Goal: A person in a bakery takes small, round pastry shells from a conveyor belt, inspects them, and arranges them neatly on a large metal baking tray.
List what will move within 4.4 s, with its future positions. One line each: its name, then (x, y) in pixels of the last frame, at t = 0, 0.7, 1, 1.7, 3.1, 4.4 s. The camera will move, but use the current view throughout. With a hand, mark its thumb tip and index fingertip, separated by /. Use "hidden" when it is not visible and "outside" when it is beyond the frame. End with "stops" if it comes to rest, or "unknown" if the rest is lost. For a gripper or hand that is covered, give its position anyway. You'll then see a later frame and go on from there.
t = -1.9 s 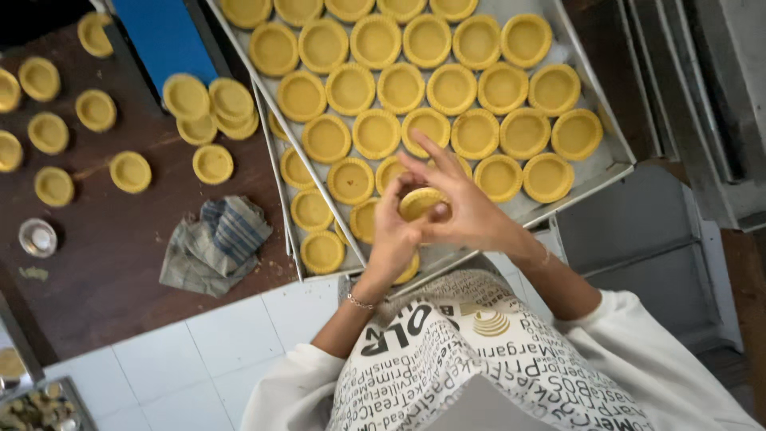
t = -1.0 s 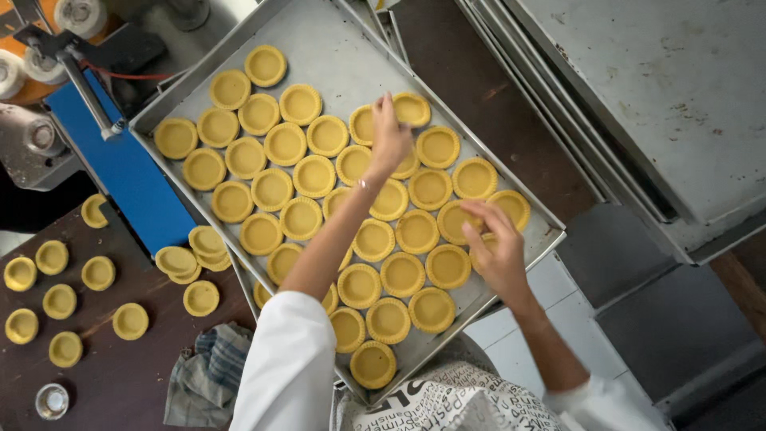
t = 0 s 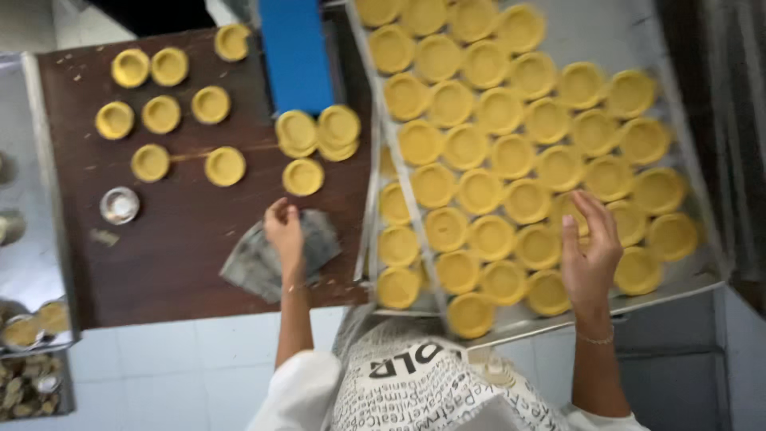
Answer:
round yellow pastry shell: (303, 177) (302, 256) (322, 274) (509, 162) (568, 34) (568, 34)
round yellow pastry shell: (339, 125) (339, 125) (339, 125) (339, 125) (339, 125) (293, 253)
left hand: (295, 201)/(287, 193) (318, 272)/(323, 238) (331, 280)/(331, 264) (385, 226)/(382, 211) (301, 258)/(302, 252) (321, 253)/(318, 233)
right hand: (564, 223)/(570, 198) (263, 261)/(303, 197) (292, 273)/(325, 221) (536, 137)/(503, 137) (423, 0)/outside (263, 282)/(319, 214)

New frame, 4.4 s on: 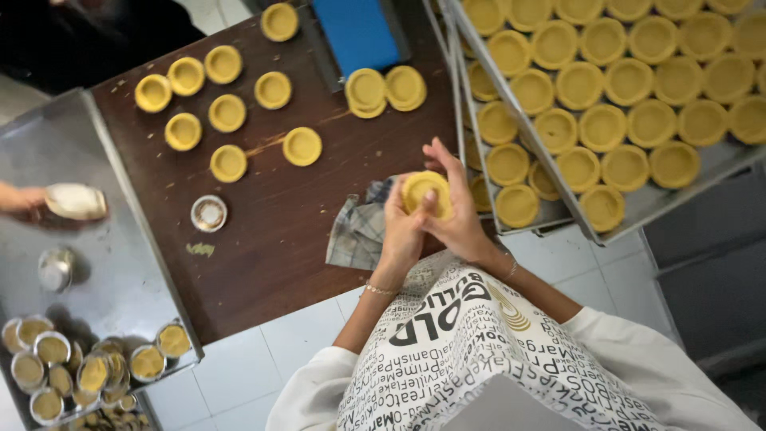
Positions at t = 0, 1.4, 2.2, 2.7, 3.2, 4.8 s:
round yellow pastry shell: (425, 195) outside outside outside hidden hidden
round yellow pastry shell: (405, 85) (405, 85) (405, 85) (394, 98) (392, 156) (437, 196)
round yellow pastry shell: hidden hidden hidden hidden (394, 166) (379, 169)
left hand: (438, 198)/(427, 181) outside (607, 2)/outside (414, 138)/(409, 112) (387, 158)/(371, 148) (448, 217)/(452, 179)
right hand: (417, 222)/(440, 150) outside outside (618, 161)/(606, 153) (522, 223)/(513, 206) (423, 223)/(445, 151)

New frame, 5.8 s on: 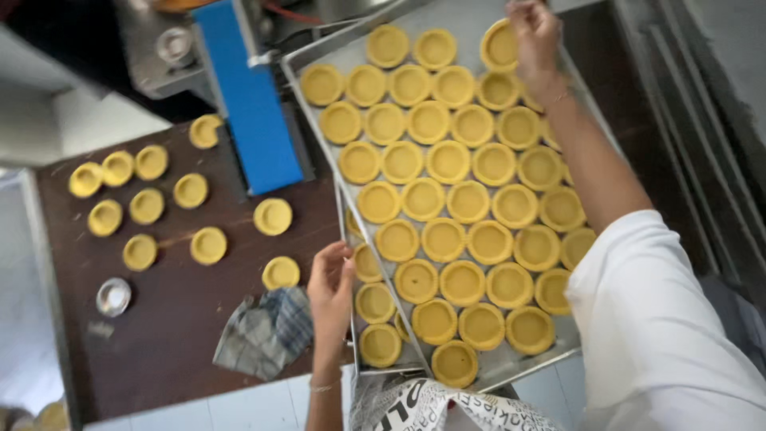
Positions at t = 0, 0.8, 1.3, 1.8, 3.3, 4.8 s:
round yellow pastry shell: (280, 274) (292, 272) (298, 361) (322, 332) hidden hidden
round yellow pastry shell: (273, 217) (273, 217) (273, 217) (273, 217) (266, 264) (378, 350)
left hand: (350, 267)/(346, 253) (293, 279)/(276, 271) (317, 355)/(315, 315) (330, 335)/(336, 309) (266, 265)/(253, 248) (387, 343)/(393, 313)
right hand: (508, 3)/(507, 7) (421, 250)/(418, 227) (255, 340)/(284, 284) (278, 351)/(294, 291) (355, 312)/(358, 274) (339, 340)/(357, 276)

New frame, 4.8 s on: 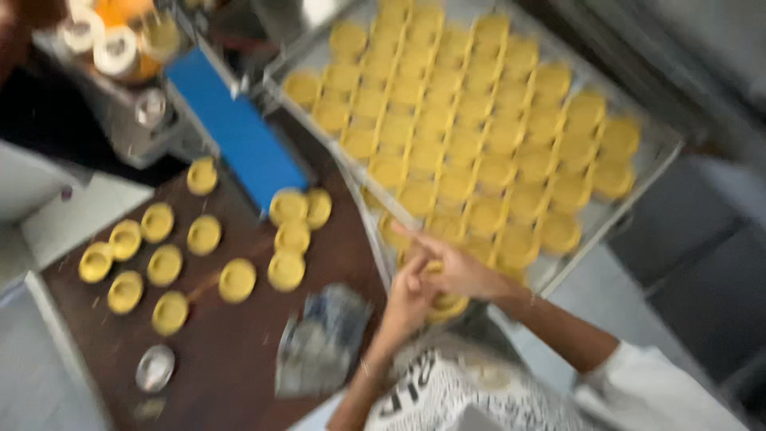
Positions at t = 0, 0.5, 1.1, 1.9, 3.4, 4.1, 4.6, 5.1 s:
round yellow pastry shell: (443, 295) (465, 30) hidden hidden (427, 37) (427, 37) hidden hidden
round yellow pastry shell: (286, 271) (286, 271) (286, 271) (375, 362) outside outside hidden hidden
large empty metal baking tray: hidden (676, 32) (676, 32) (676, 32) (676, 32) (644, 14) (467, 124) (450, 136)
left hand: (448, 289)/(441, 262) (391, 238)/(379, 226) (268, 310)/(267, 320) (404, 347)/(391, 303) (442, 13)/outside (590, 28)/(577, 9) (371, 217)/(366, 188) (370, 222)/(362, 225)
right hand: (406, 294)/(398, 236) (460, 2)/(462, 3) (504, 65)/(506, 69) (347, 350)/(364, 275) (725, 115)/(726, 115) outside (635, 173)/(660, 190) (608, 170)/(633, 179)

